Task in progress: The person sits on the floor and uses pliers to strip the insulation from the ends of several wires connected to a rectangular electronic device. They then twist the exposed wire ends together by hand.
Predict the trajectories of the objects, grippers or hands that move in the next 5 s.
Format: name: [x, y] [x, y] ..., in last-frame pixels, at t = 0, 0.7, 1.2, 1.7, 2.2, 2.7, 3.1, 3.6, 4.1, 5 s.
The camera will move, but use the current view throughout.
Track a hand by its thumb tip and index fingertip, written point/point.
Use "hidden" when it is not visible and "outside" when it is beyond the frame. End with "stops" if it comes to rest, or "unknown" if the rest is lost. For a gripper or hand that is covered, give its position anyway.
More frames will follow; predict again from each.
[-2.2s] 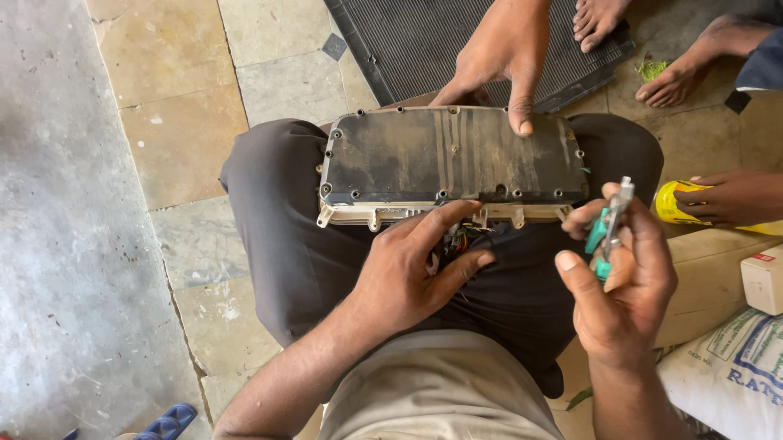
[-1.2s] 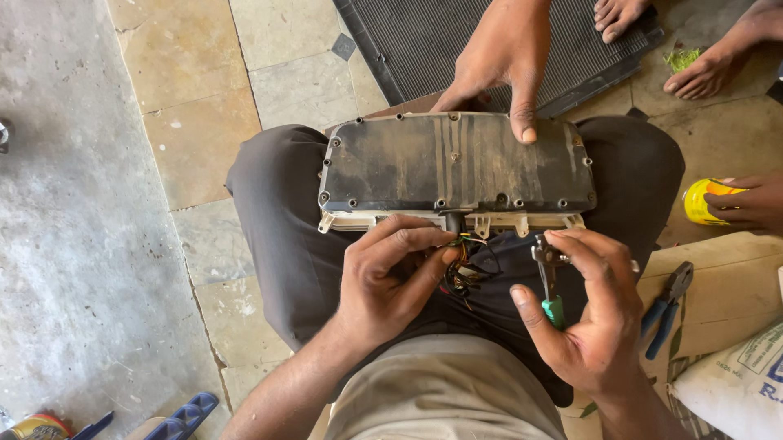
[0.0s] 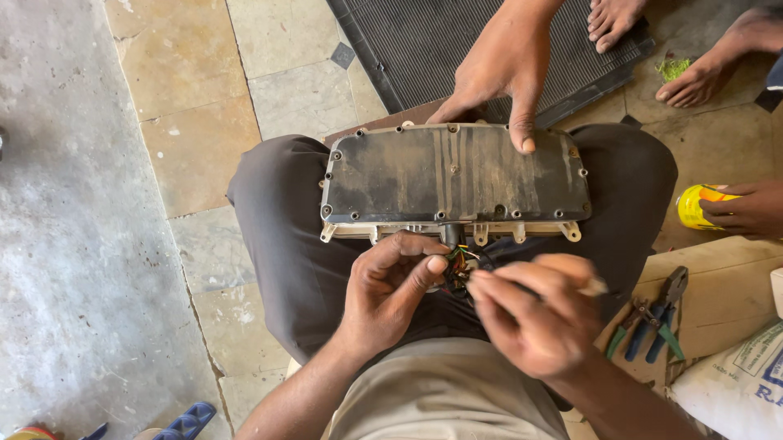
left hand: [438, 265]/[443, 253] [439, 268]/[445, 259] [439, 268]/[445, 258] [440, 268]/[446, 257] [446, 268]/[448, 252] [451, 256]/[452, 251] [453, 244]/[455, 252] [455, 239]/[460, 244] stops
right hand: [482, 287]/[493, 278] [450, 265]/[460, 247] [454, 262]/[462, 248] [458, 273]/[469, 253] [466, 261]/[469, 249] [460, 262]/[498, 268] [470, 254]/[499, 249] [472, 267]/[474, 280] [482, 245]/[494, 249] [489, 254]/[490, 233]

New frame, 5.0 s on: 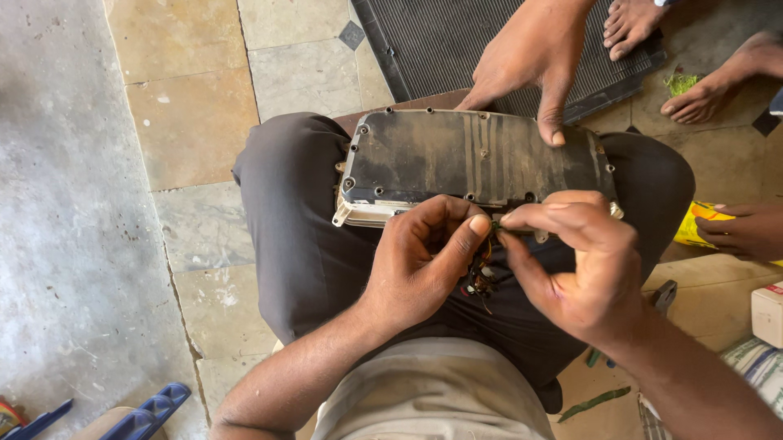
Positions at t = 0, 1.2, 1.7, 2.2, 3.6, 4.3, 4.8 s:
left hand: [481, 223]/[484, 230] [484, 238]/[488, 237] [481, 236]/[487, 238] [488, 240]/[486, 239] [479, 251]/[477, 234] [478, 251]/[474, 223] [485, 261]/[477, 250]
right hand: [511, 242]/[523, 218] [504, 237]/[534, 213] [508, 238]/[552, 210] [501, 241]/[543, 217] [498, 253]/[516, 216] [499, 249]/[522, 212] [496, 249]/[514, 215]

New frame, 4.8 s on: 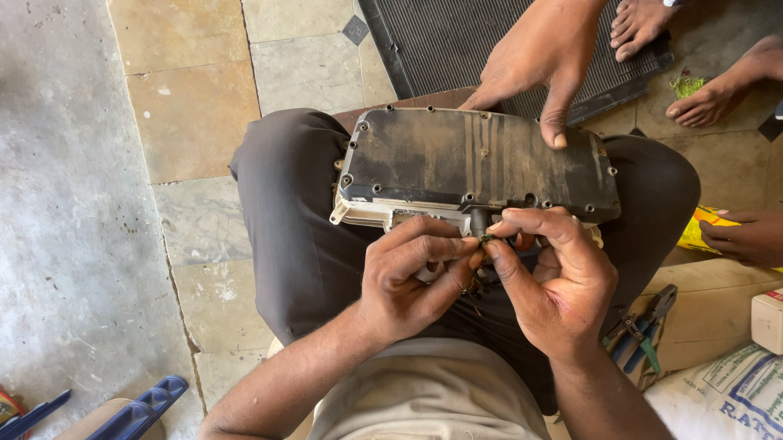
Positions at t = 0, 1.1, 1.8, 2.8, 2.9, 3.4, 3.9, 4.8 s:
bundle of coloured wires: [478, 266] [474, 268] [477, 268] [479, 258] [475, 255] [465, 252] [484, 266] [507, 268]
left hand: [479, 260]/[472, 249] [472, 251]/[472, 227] [476, 249]/[479, 209] [468, 259]/[469, 233] [469, 264]/[467, 239] [457, 255]/[441, 247] [462, 259]/[474, 248] [466, 246]/[484, 230]
right hand: [492, 248]/[510, 213] [491, 249]/[505, 219] [495, 252]/[512, 214] [485, 256]/[514, 210] [478, 261]/[503, 224] [471, 259]/[524, 247] [523, 255]/[540, 242] [623, 354]/[663, 334]

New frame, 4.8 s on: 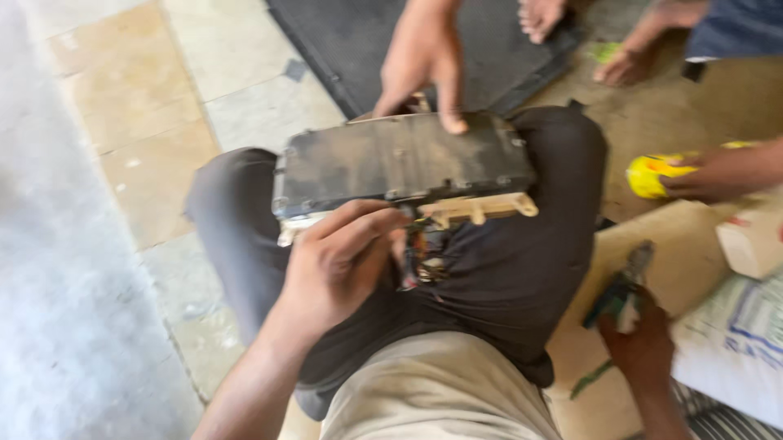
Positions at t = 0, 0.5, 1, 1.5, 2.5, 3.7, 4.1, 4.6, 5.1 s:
green-handled wire stripper pliers: [621, 293] [506, 216] [460, 216] [452, 210] [475, 197] [431, 216] [433, 210] [414, 251] [407, 228]
bundle of coloured wires: [425, 251] [394, 261] [378, 270] [382, 269] [400, 252] [399, 256] [398, 258] [398, 272] [385, 254]
left hand: [386, 238]/[395, 220] [381, 225]/[388, 204] [378, 226]/[383, 204] [376, 220]/[380, 204] [404, 248]/[376, 233] [396, 236]/[396, 227] [389, 236]/[397, 224] [394, 240]/[392, 234] [392, 247]/[381, 254]
right hand: [603, 316]/[634, 288] [553, 231]/[510, 206] [490, 211]/[443, 188] [496, 196]/[442, 185] [446, 227]/[454, 180] [412, 231]/[417, 192] [416, 231]/[421, 189] [424, 238]/[394, 222] [415, 238]/[389, 203]

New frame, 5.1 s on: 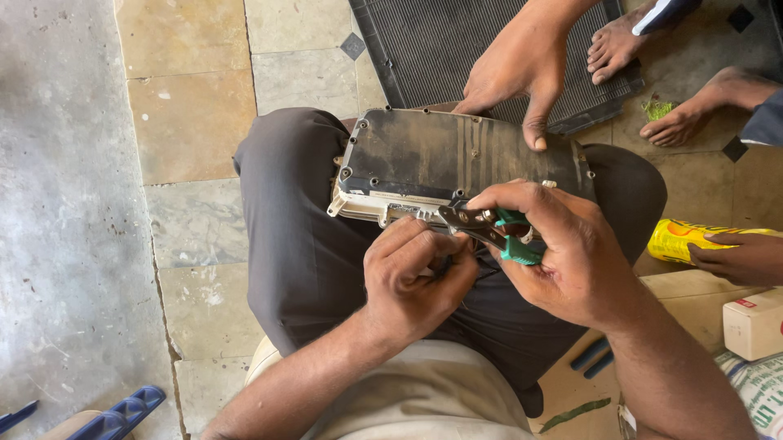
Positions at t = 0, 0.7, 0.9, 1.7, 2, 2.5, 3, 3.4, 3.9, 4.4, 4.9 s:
green-handled wire stripper pliers: [492, 230] [510, 228] [566, 244] [541, 235] [525, 266] [529, 306] [497, 288] [497, 283] stops
bundle of coloured wires: [456, 251] [471, 257] [474, 261] [468, 254] [469, 251] [482, 262] [477, 261] [473, 261] [476, 262] [485, 251] [492, 243]
left hand: [463, 246]/[456, 249] [480, 270]/[460, 242] [460, 246]/[463, 219] [469, 233]/[475, 220] [470, 232]/[475, 218] [472, 250]/[498, 221] [475, 247]/[483, 217] [473, 242]/[481, 217] [476, 245]/[482, 216] [479, 246]/[480, 230] [488, 232]/[469, 240]
right hand: [490, 242]/[483, 201] [503, 239]/[507, 194] [519, 255]/[553, 210] [489, 243]/[525, 211] [487, 250]/[526, 229] [511, 312]/[540, 264] [482, 290]/[510, 236] [482, 288]/[506, 236] [488, 307]/[498, 246] [483, 303]/[502, 246] [483, 301]/[507, 248]

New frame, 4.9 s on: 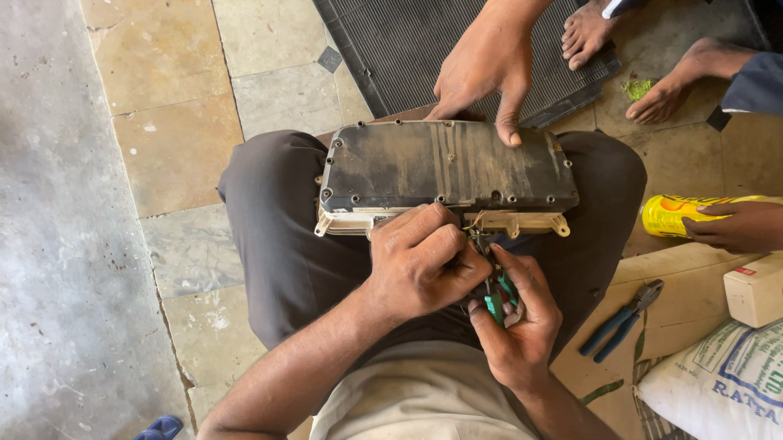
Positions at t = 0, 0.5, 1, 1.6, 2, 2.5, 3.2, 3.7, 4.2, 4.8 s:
green-handled wire stripper pliers: [493, 284] [515, 279] [489, 286] [490, 282] [491, 283] [494, 285] [628, 264] [528, 248] [518, 254] [637, 308]
bundle of coloured wires: [473, 251] [473, 253] [460, 259] [455, 256] [455, 256] [458, 253] [457, 253] [457, 253] [462, 247] [461, 257]
left hand: [470, 239]/[450, 251] [469, 247]/[466, 231] [464, 257]/[469, 231] [473, 254]/[460, 236] [465, 257]/[460, 234] [469, 250]/[452, 245] [460, 265]/[445, 215] [452, 264]/[442, 234] [455, 256]/[450, 234] [450, 255]/[443, 237]
right hand: [477, 304]/[494, 250] [495, 302]/[519, 239] [478, 295]/[493, 245] [481, 297]/[489, 247] [486, 295]/[491, 244] [480, 298]/[493, 249] [580, 263]/[634, 242] [472, 252]/[514, 224] [474, 247]/[507, 221] [610, 296]/[643, 291]

